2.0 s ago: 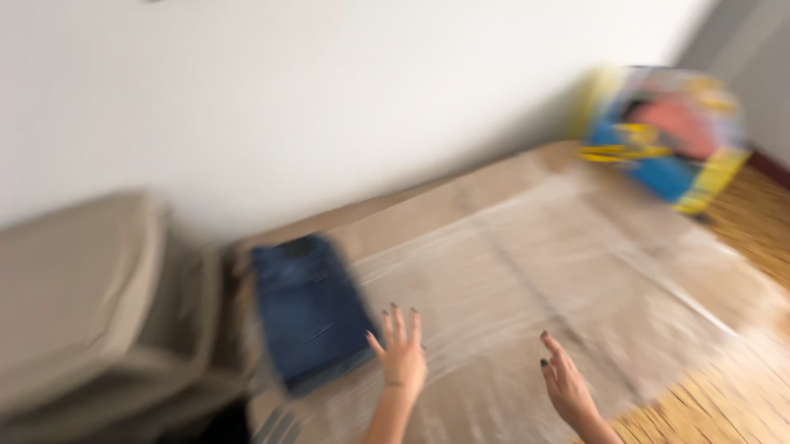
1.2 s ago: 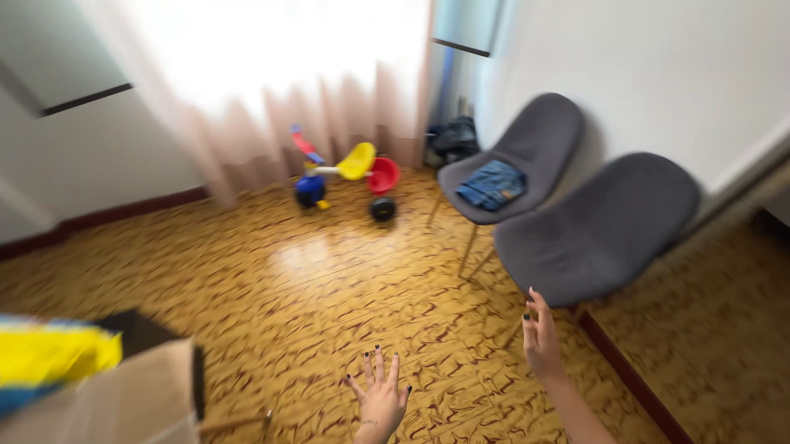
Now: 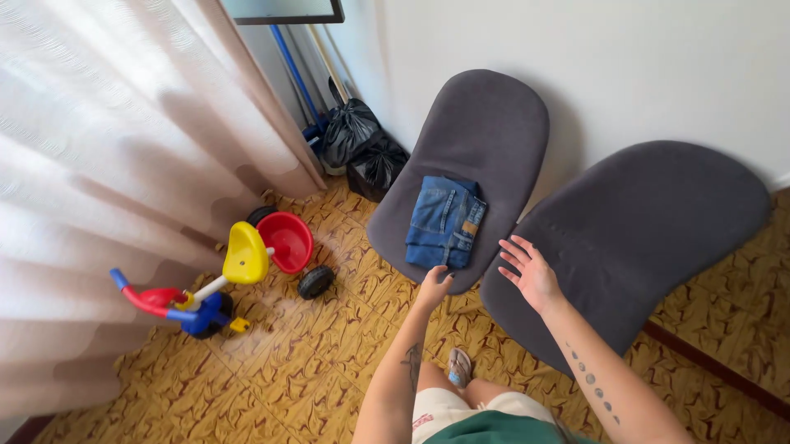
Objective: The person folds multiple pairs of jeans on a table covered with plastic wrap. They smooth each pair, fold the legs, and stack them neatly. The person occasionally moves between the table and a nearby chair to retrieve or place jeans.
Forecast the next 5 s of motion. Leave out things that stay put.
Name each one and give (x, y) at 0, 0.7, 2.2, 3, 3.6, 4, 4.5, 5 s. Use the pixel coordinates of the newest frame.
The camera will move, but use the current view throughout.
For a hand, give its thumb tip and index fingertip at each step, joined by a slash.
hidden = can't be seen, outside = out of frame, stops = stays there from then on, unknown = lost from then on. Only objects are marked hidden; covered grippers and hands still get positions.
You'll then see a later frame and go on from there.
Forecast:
blue wide-leg jeans: (446, 222) (466, 252) outside outside outside outside outside outside
left hand: (452, 276)/(446, 264) (445, 277)/(420, 275) (582, 437)/outside outside outside outside outside outside
right hand: (532, 245)/(512, 238) (540, 223)/(517, 221) outside outside outside outside outside outside

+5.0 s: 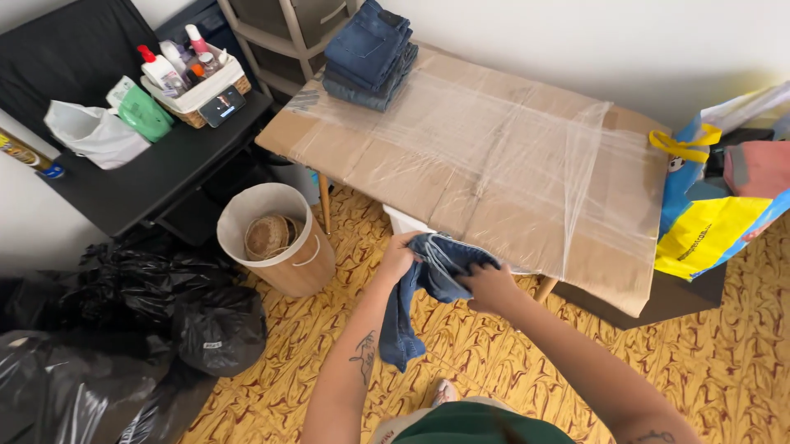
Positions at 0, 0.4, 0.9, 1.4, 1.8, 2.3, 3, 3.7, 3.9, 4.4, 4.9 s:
blue wide-leg jeans: (422, 279) (427, 247) (424, 230) (423, 186) (425, 201) (424, 217) (415, 211) (418, 222) (428, 225) (420, 198) (447, 205)
left hand: (416, 249)/(431, 236) (412, 217)/(426, 205) (390, 195)/(390, 188) (387, 228)/(386, 227) (395, 201)/(399, 197) (410, 201)/(419, 195) (413, 183)/(418, 181) (405, 179)/(410, 175) (420, 170)/(423, 169) (440, 173)/(464, 154) (458, 156)/(469, 141)
right hand: (471, 303)/(459, 275) (474, 251)/(481, 244) (450, 201)/(457, 204) (469, 189)/(460, 172) (465, 188)/(457, 183) (471, 203)/(456, 195) (461, 232)/(456, 224) (441, 213)/(459, 207) (460, 214)/(472, 215) (451, 179)/(469, 161) (463, 254)/(489, 222)

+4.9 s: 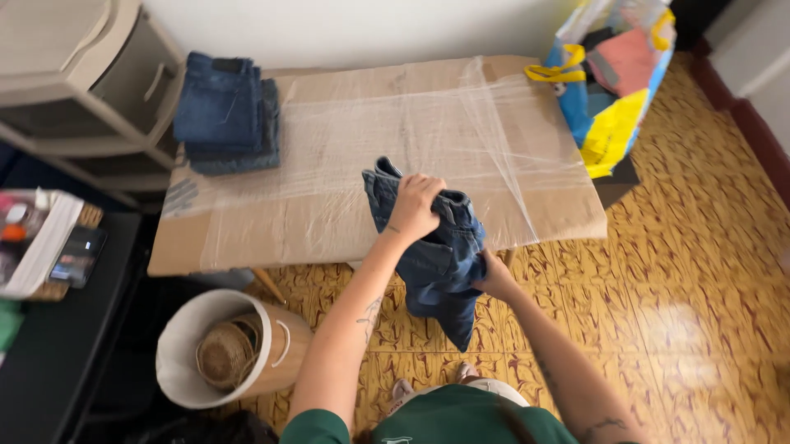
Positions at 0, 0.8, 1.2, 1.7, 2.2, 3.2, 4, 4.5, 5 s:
blue wide-leg jeans: (439, 257) (410, 206) (361, 184) (343, 199) (341, 213) (318, 221) (357, 224) (398, 195) (407, 196)
left hand: (434, 209)/(441, 191) (258, 210)/(239, 194) (221, 208)/(209, 198) (225, 219)/(220, 215) (276, 199)/(263, 181) (324, 198)/(328, 179) (357, 173)/(364, 170) (381, 152)/(380, 132) (394, 168)/(395, 154)
right hand: (472, 286)/(478, 242) (420, 154)/(412, 153) (339, 115)/(338, 115) (308, 142)/(309, 136) (321, 170)/(323, 164) (368, 241)/(376, 221) (475, 253)/(472, 244) (535, 149)/(545, 126) (539, 193)/(546, 185)

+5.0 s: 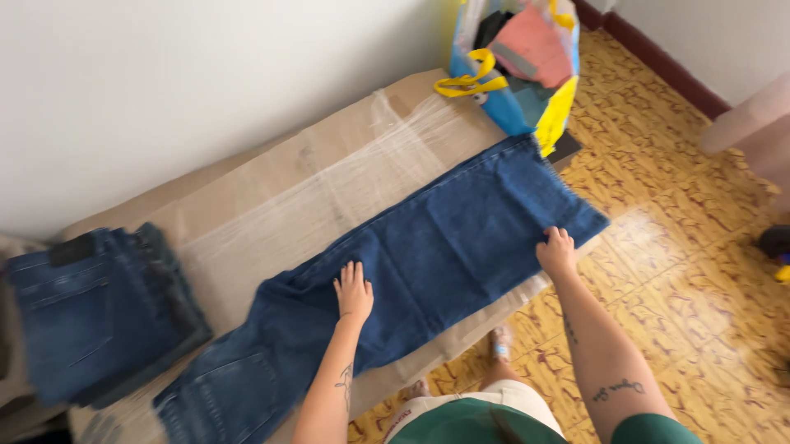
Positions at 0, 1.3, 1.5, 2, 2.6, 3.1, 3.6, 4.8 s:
blue wide-leg jeans: (389, 284) (391, 300) (391, 300) (351, 296) (356, 307) (353, 302) (353, 301) (369, 300)
left hand: (369, 279)/(361, 260) (335, 340)/(318, 326) (266, 403)/(238, 407) outside outside outside outside (253, 367)/(232, 348)
right hand: (542, 243)/(544, 229) (471, 232)/(464, 231) (395, 286)/(387, 288) (299, 361)/(282, 356) (330, 340)/(312, 320) (313, 395)/(288, 380) (304, 382)/(277, 366) (239, 297)/(239, 292)

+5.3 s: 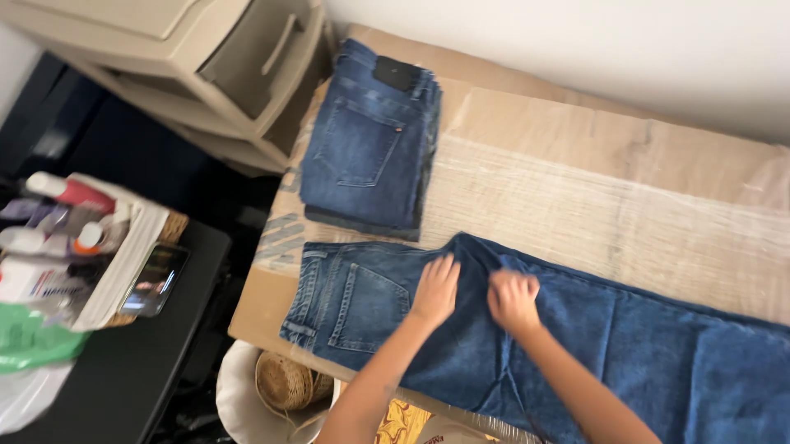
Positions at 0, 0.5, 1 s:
blue wide-leg jeans: (537, 339) (561, 358) (560, 359)
left hand: (460, 287)/(458, 264) (489, 253)/(481, 243) (487, 242)/(481, 234)
right hand: (490, 287)/(492, 274) (576, 288)/(581, 272) (586, 275)/(592, 269)

